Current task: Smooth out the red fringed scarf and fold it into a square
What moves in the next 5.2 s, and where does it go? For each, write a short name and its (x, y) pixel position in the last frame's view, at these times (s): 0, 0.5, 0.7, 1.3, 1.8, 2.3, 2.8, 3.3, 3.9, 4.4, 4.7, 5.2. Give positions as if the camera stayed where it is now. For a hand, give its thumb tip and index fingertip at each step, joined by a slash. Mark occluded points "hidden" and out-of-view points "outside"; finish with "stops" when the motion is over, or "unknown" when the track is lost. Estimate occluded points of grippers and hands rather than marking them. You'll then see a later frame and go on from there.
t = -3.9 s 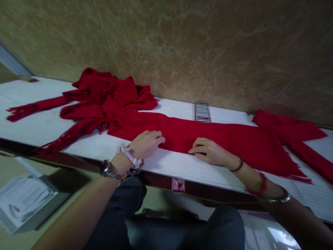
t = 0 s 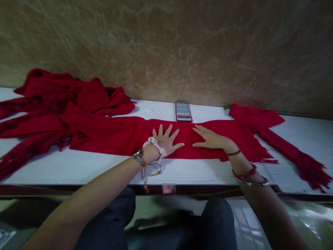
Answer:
left hand: (183, 144)/(177, 130) (189, 150)/(192, 139) (177, 151)/(176, 137) (173, 142)/(176, 138) (162, 153)/(170, 151) (167, 148)/(169, 150) (168, 153)/(173, 154) (167, 156)/(172, 155) (172, 146)/(170, 147) (169, 153)/(176, 149) (169, 156)/(173, 148) (166, 157)/(173, 145)
right hand: (191, 147)/(191, 129) (201, 138)/(199, 127) (201, 140)/(199, 128) (188, 149)/(182, 140) (188, 152)/(179, 149) (185, 149)/(185, 151) (185, 153)/(181, 155) (186, 157)/(183, 158) (185, 154)/(179, 154) (185, 145)/(179, 141) (183, 145)/(179, 136) (187, 137)/(187, 126)

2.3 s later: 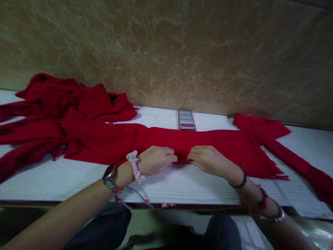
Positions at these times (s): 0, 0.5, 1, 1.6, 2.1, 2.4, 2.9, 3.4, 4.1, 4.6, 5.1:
left hand: (171, 160)/(173, 162) (172, 165)/(177, 167) (170, 168)/(176, 167) (176, 158)/(174, 158) (172, 166)/(179, 160) (172, 168)/(177, 159) (170, 170)/(177, 156) (171, 171)/(174, 149) (172, 168)/(175, 147) unknown
right hand: (190, 161)/(190, 163) (191, 167)/(186, 169) (192, 171)/(187, 171) (190, 167)/(183, 167) (189, 157)/(183, 152) (188, 156)/(182, 146) (191, 147)/(191, 136) (192, 144)/(195, 133) (189, 160)/(187, 145) (176, 154)/(177, 140) (173, 149)/(171, 138)

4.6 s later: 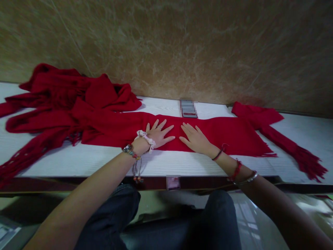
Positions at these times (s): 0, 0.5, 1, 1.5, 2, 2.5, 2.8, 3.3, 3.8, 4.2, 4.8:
right hand: (180, 139)/(180, 127) (177, 134)/(175, 125) (193, 152)/(187, 148) (190, 142)/(189, 145) (194, 144)/(193, 147) (196, 148)/(194, 151) (197, 150)/(192, 150) (192, 148)/(186, 145) (190, 142)/(185, 138) (189, 133)/(185, 127) (193, 132)/(193, 123)

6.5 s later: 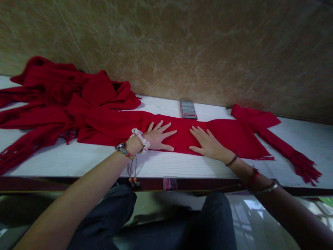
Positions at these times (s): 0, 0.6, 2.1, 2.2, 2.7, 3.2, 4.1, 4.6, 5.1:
red fringed scarf: (176, 135) (177, 135) (177, 134) (177, 134) (177, 135) (176, 135) (180, 135) (201, 134) (200, 135)
left hand: (175, 148)/(176, 131) (178, 152)/(184, 141) (184, 154)/(190, 155) (184, 154)/(192, 156) (183, 160)/(190, 155) (182, 163)/(190, 155) (173, 134)/(167, 124) (159, 134)/(158, 121) (115, 120)/(110, 109)
right hand: (189, 148)/(189, 130) (205, 154)/(196, 151) (208, 157)/(200, 156) (208, 159)/(199, 157) (194, 145)/(189, 138) (200, 131)/(202, 123) (195, 135)/(192, 126) (206, 134)/(203, 126) (163, 138)/(160, 127)

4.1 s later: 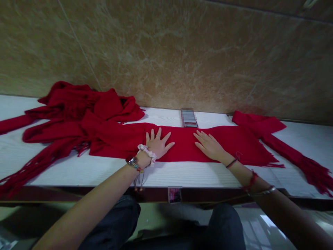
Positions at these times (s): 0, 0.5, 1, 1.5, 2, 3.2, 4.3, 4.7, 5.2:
red fringed scarf: (182, 144) (202, 142) (202, 143) (200, 143) (200, 143) (196, 144) (196, 144) (196, 145) (200, 145)
left hand: (174, 143)/(170, 133) (161, 143)/(161, 131) (121, 132)/(117, 122) (113, 135)/(109, 125) (117, 151)/(119, 125) (103, 136)/(110, 136) (95, 141)/(105, 122) (112, 143)/(110, 125) (92, 133)/(106, 128)
right hand: (196, 144)/(194, 135) (208, 142)/(204, 134) (166, 148)/(162, 136) unknown

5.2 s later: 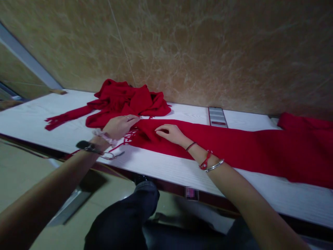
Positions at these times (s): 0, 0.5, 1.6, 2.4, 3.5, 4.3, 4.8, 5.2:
left hand: (128, 123)/(138, 119) (134, 134)/(145, 128) (139, 143)/(148, 141) (123, 141)/(138, 134) (125, 145)/(130, 147) (155, 151)/(162, 143) (153, 151)/(158, 139) (162, 145)/(167, 136)
right hand: (156, 132)/(154, 132) (167, 145)/(165, 133) (173, 158)/(168, 151) (174, 150)/(169, 150) (175, 155)/(165, 156) (176, 163)/(166, 156) (182, 167)/(171, 159) (186, 163)/(176, 155)

